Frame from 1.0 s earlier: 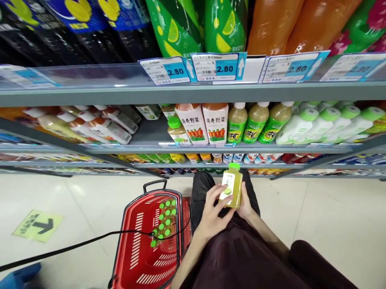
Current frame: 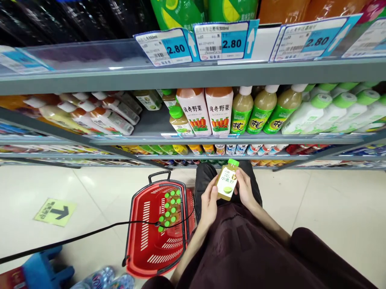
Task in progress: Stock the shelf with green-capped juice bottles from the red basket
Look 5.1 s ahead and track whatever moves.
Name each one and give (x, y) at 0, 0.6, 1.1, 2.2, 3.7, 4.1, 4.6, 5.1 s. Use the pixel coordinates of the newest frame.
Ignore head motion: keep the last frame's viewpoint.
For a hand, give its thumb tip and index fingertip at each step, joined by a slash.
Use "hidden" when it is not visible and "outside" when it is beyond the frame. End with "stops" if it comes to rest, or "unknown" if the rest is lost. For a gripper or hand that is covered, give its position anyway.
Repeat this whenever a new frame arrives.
green-capped juice bottle: (227, 181) (227, 180) (227, 181) (227, 181) (235, 188) (230, 187) stops
left hand: (216, 186)/(218, 177) (215, 185)/(218, 176) (215, 186)/(218, 177) (234, 198)/(220, 176) (225, 198)/(232, 185) (216, 190)/(236, 192) (215, 188)/(235, 195) (217, 189)/(239, 194)
right hand: (236, 170)/(229, 172) (235, 170)/(229, 173) (234, 171)/(229, 175) (235, 170)/(229, 173) (249, 171)/(246, 177) (242, 173)/(248, 181) stops

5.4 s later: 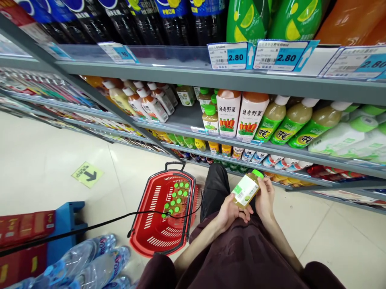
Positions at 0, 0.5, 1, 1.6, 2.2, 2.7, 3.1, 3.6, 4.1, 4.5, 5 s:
green-capped juice bottle: (247, 189) (246, 188) (246, 185) (248, 188) (247, 190) (237, 196) (222, 191) (217, 190) (197, 177) (158, 143) (155, 113)
left hand: (232, 191)/(251, 199) (245, 206)/(239, 185) (248, 206)/(238, 182) (241, 200)/(241, 187) (241, 200)/(240, 187) (227, 190)/(228, 181) (224, 194)/(220, 184) (219, 191)/(215, 184) (200, 175)/(195, 167) (153, 140)/(149, 134) (145, 102)/(139, 98)
right hand: (258, 178)/(261, 186) (257, 177)/(256, 180) (255, 178)/(251, 171) (252, 180)/(252, 174) (253, 180)/(250, 176) (238, 186)/(240, 178) (220, 196)/(224, 184) (215, 195)/(218, 184) (217, 188)/(220, 182) (228, 190)/(227, 189) (236, 191)/(235, 188)

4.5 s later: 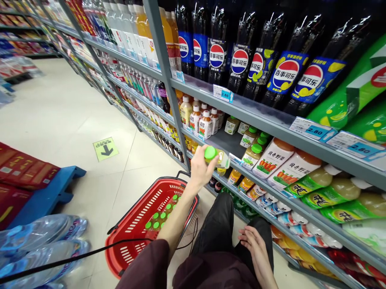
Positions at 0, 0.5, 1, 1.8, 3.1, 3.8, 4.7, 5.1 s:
green-capped juice bottle: (217, 158) (222, 134) (229, 137) (227, 131) (231, 126) stops
left hand: (218, 155)/(211, 148) (223, 126)/(216, 120) (233, 133)/(226, 126) (230, 124)/(228, 118) (228, 121)/(228, 117) (228, 121)/(227, 118) (228, 121)/(228, 120) (229, 122)/(229, 116)
right hand: (248, 231)/(244, 228) (255, 236)/(251, 232) (259, 238)/(254, 235) (254, 238)/(250, 236) (255, 234)/(250, 234) (259, 238)/(255, 237) stops

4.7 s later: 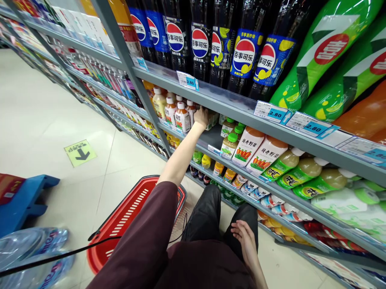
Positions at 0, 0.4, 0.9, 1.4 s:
left hand: (205, 114)/(206, 112) (207, 114)/(206, 108) (193, 168)/(191, 176) (210, 213)/(208, 212)
right hand: (239, 223)/(236, 222) (239, 222)/(236, 222) (238, 221)/(236, 221) (232, 219)/(232, 217)

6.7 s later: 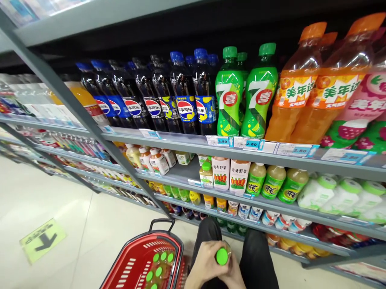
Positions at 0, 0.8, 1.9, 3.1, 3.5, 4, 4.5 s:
left hand: (224, 264)/(226, 254) (221, 231)/(225, 226) (215, 234)/(218, 228) (215, 234)/(218, 226) (212, 232)/(216, 226) (211, 233)/(215, 228) (209, 234)/(212, 229)
right hand: (218, 272)/(220, 246) (236, 259)/(226, 258) (236, 252)/(223, 254) (227, 273)/(234, 249) (229, 272)/(239, 252) (228, 272)/(238, 250) (225, 274)/(235, 249)

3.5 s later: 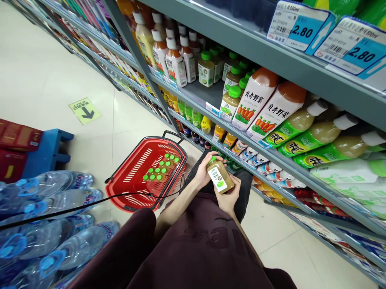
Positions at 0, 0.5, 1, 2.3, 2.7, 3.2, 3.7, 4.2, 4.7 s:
green-capped juice bottle: (220, 175) (220, 175) (218, 174) (214, 177) (215, 177) (214, 178) (211, 178) (215, 177) (219, 181)
left hand: (212, 155)/(217, 153) (212, 155)/(215, 154) (210, 155)/(213, 154) (210, 157)/(212, 154) (210, 157)/(213, 153) (210, 157)/(210, 153) (212, 158)/(210, 154) (217, 158)/(215, 156) (222, 162)/(221, 159)
right hand: (216, 184)/(229, 177) (216, 184)/(229, 176) (213, 184)/(227, 174) (225, 177)/(208, 187) (223, 180)/(205, 186) (222, 178)/(204, 187) (211, 182)/(217, 174) (215, 183)/(219, 172) (228, 179)/(212, 186)

